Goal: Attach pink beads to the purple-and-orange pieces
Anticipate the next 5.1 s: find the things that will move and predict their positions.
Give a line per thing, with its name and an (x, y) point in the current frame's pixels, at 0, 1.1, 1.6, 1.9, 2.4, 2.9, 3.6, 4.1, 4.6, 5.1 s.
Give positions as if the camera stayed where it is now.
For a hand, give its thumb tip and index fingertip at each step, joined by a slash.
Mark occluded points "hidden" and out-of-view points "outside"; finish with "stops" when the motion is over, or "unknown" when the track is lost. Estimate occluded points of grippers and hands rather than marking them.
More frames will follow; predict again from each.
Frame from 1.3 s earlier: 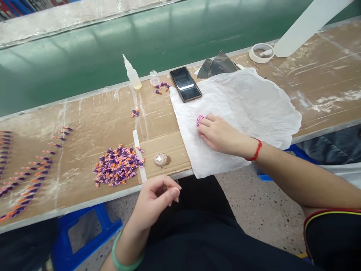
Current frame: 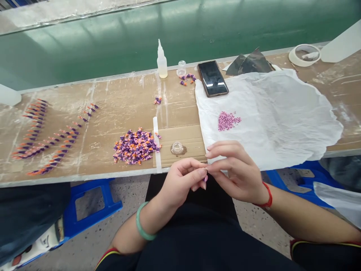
purple-and-orange piece: (205, 178) (195, 174) (184, 176) (183, 172) (177, 169) (172, 167) (169, 164) (162, 162) (171, 171) (176, 172)
pink bead: hidden hidden hidden (186, 171) hidden hidden hidden (170, 156) (178, 169) hidden
left hand: (211, 169)/(206, 174) (197, 165)/(194, 175) (190, 164)/(184, 176) (180, 170)/(182, 180) (179, 168)/(181, 179) (172, 163)/(173, 167) (173, 165)/(173, 167) (166, 167)/(160, 163) (174, 177)/(169, 172) (179, 178)/(174, 175)
right hand: (211, 167)/(208, 174) (199, 164)/(202, 171) (190, 170)/(185, 177) (190, 165)/(191, 171) (186, 170)/(188, 175) (186, 152)/(190, 156) (181, 143)/(185, 145) (170, 156)/(175, 159) (181, 168)/(180, 174) (185, 171)/(185, 179)

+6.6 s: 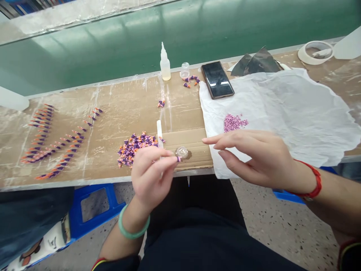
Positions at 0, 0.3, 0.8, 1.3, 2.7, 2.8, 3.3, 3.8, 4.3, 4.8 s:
purple-and-orange piece: (161, 105) (161, 105) (161, 101) hidden (231, 182) (231, 185) (219, 197) (204, 194) (203, 198) (202, 193)
left hand: (173, 159)/(178, 163) (148, 133)/(147, 124) (161, 105)/(158, 101) (164, 105)/(160, 106) (233, 173)/(230, 158) (235, 175)/(231, 163) (225, 188)/(216, 187) (207, 181)/(201, 190) (211, 188)/(201, 192) (201, 183)/(199, 193)
right hand: (221, 151)/(213, 156) (230, 140)/(224, 140) (246, 138)/(238, 138) (259, 129)/(253, 133) (233, 157)/(240, 163) (235, 160)/(238, 166) (224, 184)/(222, 195) (211, 183)/(208, 187) (209, 184)/(210, 193) (210, 187)/(206, 193)

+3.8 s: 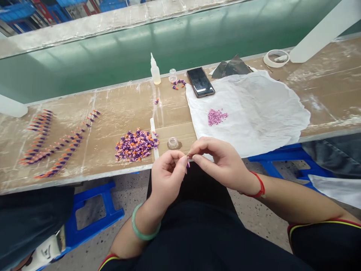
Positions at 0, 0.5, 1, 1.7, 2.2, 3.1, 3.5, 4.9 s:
purple-and-orange piece: (188, 165) (187, 168) (186, 165) (183, 162) (165, 158) (157, 149) (161, 151) (170, 155)
pink bead: hidden hidden hidden (186, 164) hidden hidden (169, 150) hidden
left hand: (190, 155)/(187, 165) (192, 159)/(187, 167) (186, 158)/(185, 167) (181, 164)/(183, 167) (172, 160)/(170, 160) (163, 152)/(161, 151) (167, 156)/(162, 154) (174, 159)/(172, 155)
right hand: (193, 156)/(190, 160) (193, 160)/(194, 166) (192, 159)/(189, 164) (189, 165)/(192, 170) (176, 138)/(181, 142) (172, 140)/(178, 142) (169, 149)/(175, 152) (180, 147)/(173, 153)

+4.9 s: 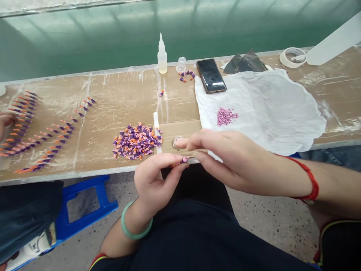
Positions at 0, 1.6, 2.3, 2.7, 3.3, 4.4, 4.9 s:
right hand: (197, 152)/(188, 158) (241, 121)/(237, 125) (233, 119)/(232, 124) (238, 140)/(239, 147) (242, 154)/(241, 164) (249, 158)/(245, 166) (233, 170)/(249, 173)

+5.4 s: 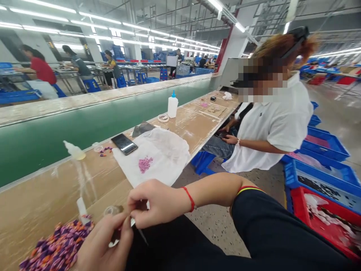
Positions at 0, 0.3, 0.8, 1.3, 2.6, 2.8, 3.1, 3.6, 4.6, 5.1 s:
purple-and-orange piece: hidden hidden (92, 255) hidden (98, 247) (109, 243) (117, 239) (118, 236) hidden hidden
pile of purple-and-orange pieces: (54, 247) (54, 247) (54, 247) (54, 247) (54, 247) (54, 247) (54, 247) (54, 247) (54, 247) outside
pink bead: hidden hidden hidden hidden (109, 238) (119, 235) hidden hidden hidden hidden
left hand: (127, 219)/(132, 221) (112, 229)/(118, 228) (88, 252)/(95, 249) (104, 241)/(103, 244) (105, 247)/(94, 251) (115, 247)/(105, 248) (124, 240)/(116, 239) (124, 237)/(117, 236) outside outside/(35, 254)
right hand: (132, 223)/(134, 217) (122, 221)/(124, 220) (114, 211)/(116, 211) (116, 207)/(116, 206) (112, 235)/(114, 238) (121, 233)/(121, 239) (131, 232)/(131, 239) (128, 231)/(133, 235) outside/(84, 270) (43, 264)/(50, 244)

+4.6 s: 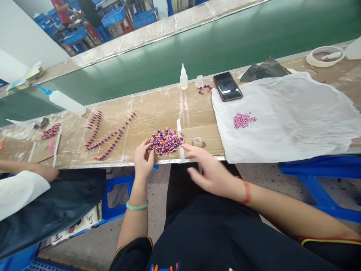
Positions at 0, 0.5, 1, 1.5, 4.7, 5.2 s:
pile of purple-and-orange pieces: (166, 142) (162, 145) (160, 132) (156, 101) (156, 66) (156, 66)
left hand: (153, 151)/(152, 144) (173, 158)/(157, 132) (169, 138)/(157, 119) (166, 108)/(156, 93) unknown
right hand: (191, 166)/(184, 158) (161, 139)/(162, 132) (155, 125)/(157, 119) unknown

